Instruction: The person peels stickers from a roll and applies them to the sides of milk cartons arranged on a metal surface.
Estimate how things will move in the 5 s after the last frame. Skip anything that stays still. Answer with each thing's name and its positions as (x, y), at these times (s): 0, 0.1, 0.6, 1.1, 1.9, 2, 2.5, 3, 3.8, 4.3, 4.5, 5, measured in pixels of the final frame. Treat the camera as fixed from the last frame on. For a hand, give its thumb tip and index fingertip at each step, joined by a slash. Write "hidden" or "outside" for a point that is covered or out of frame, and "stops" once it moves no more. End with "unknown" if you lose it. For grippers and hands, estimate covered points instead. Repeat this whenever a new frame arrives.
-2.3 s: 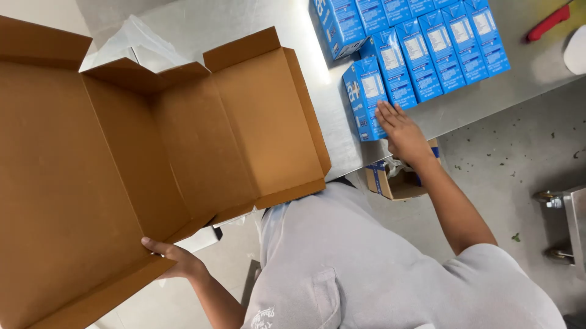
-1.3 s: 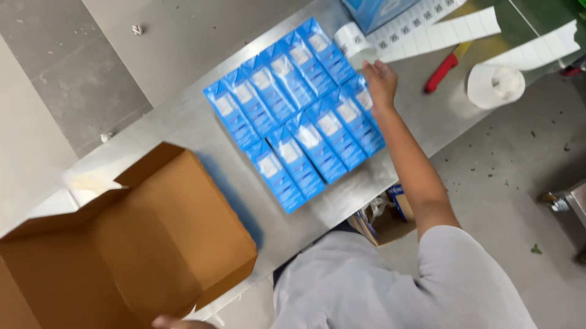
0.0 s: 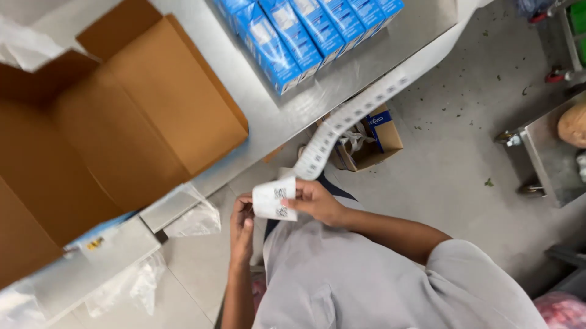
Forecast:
strip of QR code labels: (288, 187) (284, 189) (309, 163) (328, 147) (327, 178) (326, 168) (277, 197) (281, 191) (228, 189) (190, 208) (195, 193) (197, 200)
left hand: (250, 217)/(259, 199) (271, 224)/(266, 198) (293, 223)/(286, 201) (286, 221)/(286, 211) (314, 206)/(314, 196) (312, 209)/(315, 193) (291, 195)/(289, 179) (282, 191)/(271, 174) (239, 189)/(230, 170) (224, 188)/(217, 178) (239, 187)/(231, 185) (233, 189)/(232, 192)
right hand: (285, 206)/(277, 198) (285, 195)/(277, 185) (339, 111)/(333, 99) (379, 61)/(353, 58) (327, 138)/(303, 132) (319, 145)/(304, 129) (302, 168)/(283, 158) (290, 166)/(277, 161) (240, 175)/(235, 167) (219, 179)/(213, 168) (227, 190)/(218, 186) (230, 197)/(224, 190)

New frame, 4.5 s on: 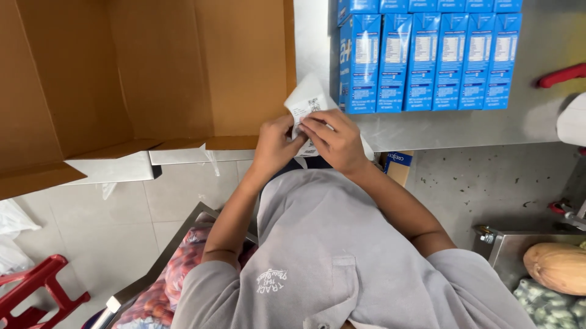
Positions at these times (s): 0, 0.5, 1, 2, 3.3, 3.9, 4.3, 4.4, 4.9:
strip of QR code labels: (307, 110) (304, 117) (311, 136) (317, 134) (313, 117) (313, 117) (313, 117) (305, 112) (302, 114)
white QR code sticker: hidden hidden hidden (317, 118) (357, 83) stops
left hand: (303, 133)/(297, 128) (296, 132)/(293, 134) (316, 131)/(303, 132) (316, 123)/(311, 117) (354, 70)/(351, 65) (341, 61)/(332, 38) (297, 95)/(280, 79) (297, 102)/(287, 88) (301, 105)/(301, 99)
right hand: (305, 128)/(305, 119) (305, 136)/(307, 126) (314, 128)/(311, 125) (326, 116)/(320, 112) (366, 102)/(364, 100) (359, 122)/(359, 106) (340, 89)/(349, 56) (332, 91)/(337, 68) (305, 104)/(305, 97)

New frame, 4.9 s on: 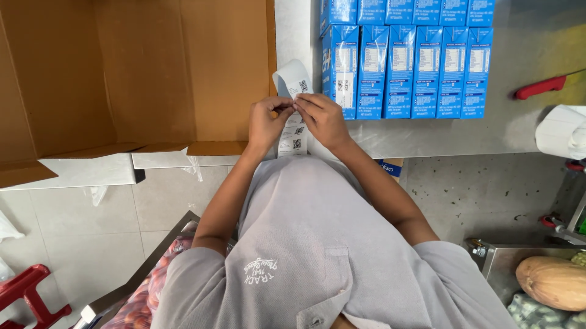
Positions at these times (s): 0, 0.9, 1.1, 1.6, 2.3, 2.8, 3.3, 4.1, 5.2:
strip of QR code labels: (294, 114) (303, 107) (303, 107) (303, 107) (303, 107) (303, 107) (293, 116) (297, 112) (302, 88)
white QR code sticker: (295, 103) (370, 59) (367, 87) (374, 96) (369, 92) (374, 87) stops
white QR code sticker: hidden hidden hidden hidden hidden hidden hidden (297, 91) (383, 92)
left hand: (293, 108)/(292, 102) (322, 89)/(321, 85) (350, 68)/(353, 82) (367, 78)/(358, 90) (367, 80)/(364, 77) (296, 74)/(288, 57) (286, 120)/(280, 112) (294, 92)/(294, 89) (377, 70)/(372, 82)
right hand: (297, 107)/(296, 100) (387, 72)/(384, 70) (383, 103)/(383, 100) (382, 113)/(384, 111) (376, 114)/(376, 109) (352, 104)/(361, 75) (295, 119)/(296, 109) (303, 95)/(301, 86) (398, 109)/(398, 107)

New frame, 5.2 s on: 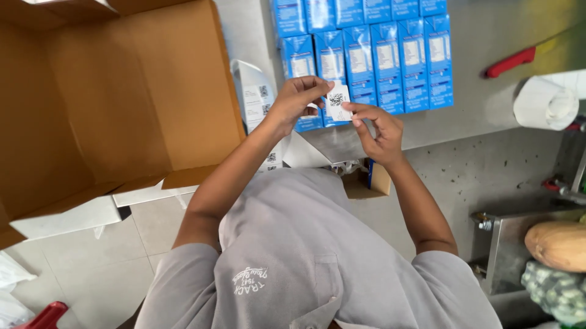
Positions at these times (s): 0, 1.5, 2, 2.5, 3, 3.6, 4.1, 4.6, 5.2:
strip of QR code labels: (259, 110) (265, 122) (261, 129) (265, 129) (261, 100) (261, 100) (261, 100) (261, 100) (264, 125)
white QR code sticker: (339, 102) (368, 90) stops
white QR code sticker: hidden hidden (254, 113) (260, 111) (360, 69) (392, 84) (397, 83) stops
left hand: (329, 81)/(329, 92) (259, 117)/(253, 113) (258, 113)/(257, 108) (262, 115)/(260, 109) (318, 81)/(321, 87) (384, 75)/(385, 63) (374, 73)/(380, 52) (257, 99)/(241, 85) (263, 114)/(261, 109)
right hand: (356, 117)/(355, 115) (306, 103)/(317, 78) (262, 112)/(257, 102) (272, 105)/(270, 96) (382, 82)/(379, 77) (401, 103)/(401, 102) (399, 110)/(394, 98) (373, 74)/(396, 49) (266, 113)/(265, 105)

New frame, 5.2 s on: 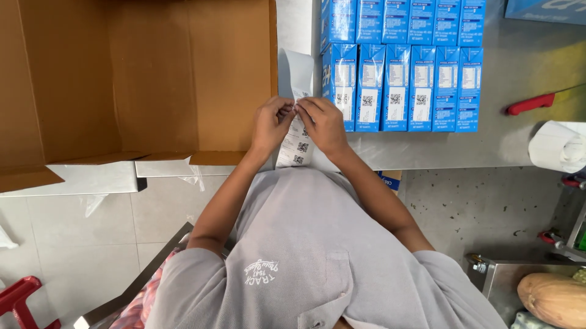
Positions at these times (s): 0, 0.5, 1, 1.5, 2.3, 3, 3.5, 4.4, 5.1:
strip of QR code labels: (296, 119) (297, 122) (299, 115) (298, 108) (300, 90) (300, 90) (300, 90) (302, 97) (300, 111)
white QR code sticker: (296, 105) (300, 97) (303, 99) (354, 55) (425, 107) (436, 104) (463, 93) stops
left hand: (295, 110)/(294, 105) (296, 106)/(298, 96) (298, 106)/(299, 100) (286, 97)/(281, 84) (428, 94)/(425, 92) (427, 85)/(426, 71) (291, 90)/(281, 75) (292, 75)/(293, 80) (296, 110)/(296, 104)
right hand: (299, 109)/(300, 101) (306, 101)/(307, 92) (306, 104)/(307, 97) (375, 64)/(372, 62) (432, 129)/(436, 127) (447, 130)/(445, 119) (432, 90)/(454, 67) (311, 93)/(325, 74) (303, 111)/(299, 101)

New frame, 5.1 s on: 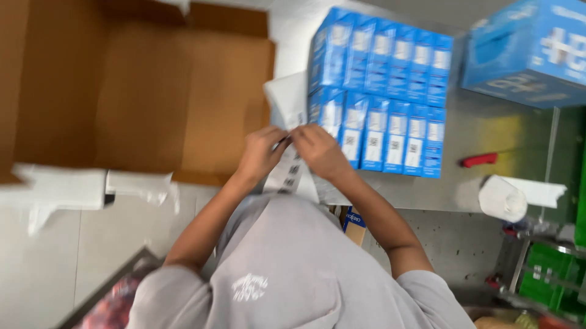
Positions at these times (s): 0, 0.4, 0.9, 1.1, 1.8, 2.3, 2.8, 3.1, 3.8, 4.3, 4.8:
strip of QR code labels: (291, 142) (324, 106) (324, 106) (324, 106) (324, 106) (324, 106) (298, 123) (298, 132) (310, 158) (309, 153) (290, 159)
white QR code sticker: (293, 133) (432, 89) (452, 142) (457, 149) (454, 146) (460, 146) stops
left hand: (288, 140)/(289, 134) (293, 118)/(283, 100) (436, 128)/(430, 139) (447, 139)/(439, 142) (448, 140)/(446, 135) (368, 145)/(369, 136) (304, 153)/(296, 143) (303, 173)/(290, 145) (304, 142)/(295, 121) (296, 145)/(299, 131) (298, 147)/(299, 140)
right hand: (296, 142)/(294, 133) (441, 103)/(438, 101) (458, 160)/(458, 158) (463, 164)/(464, 162) (456, 168)/(457, 160) (445, 160)/(464, 144) (312, 156)/(318, 154) (305, 170)/(316, 147) (312, 178)/(311, 167) (322, 145)/(331, 125) (301, 148)/(300, 139)

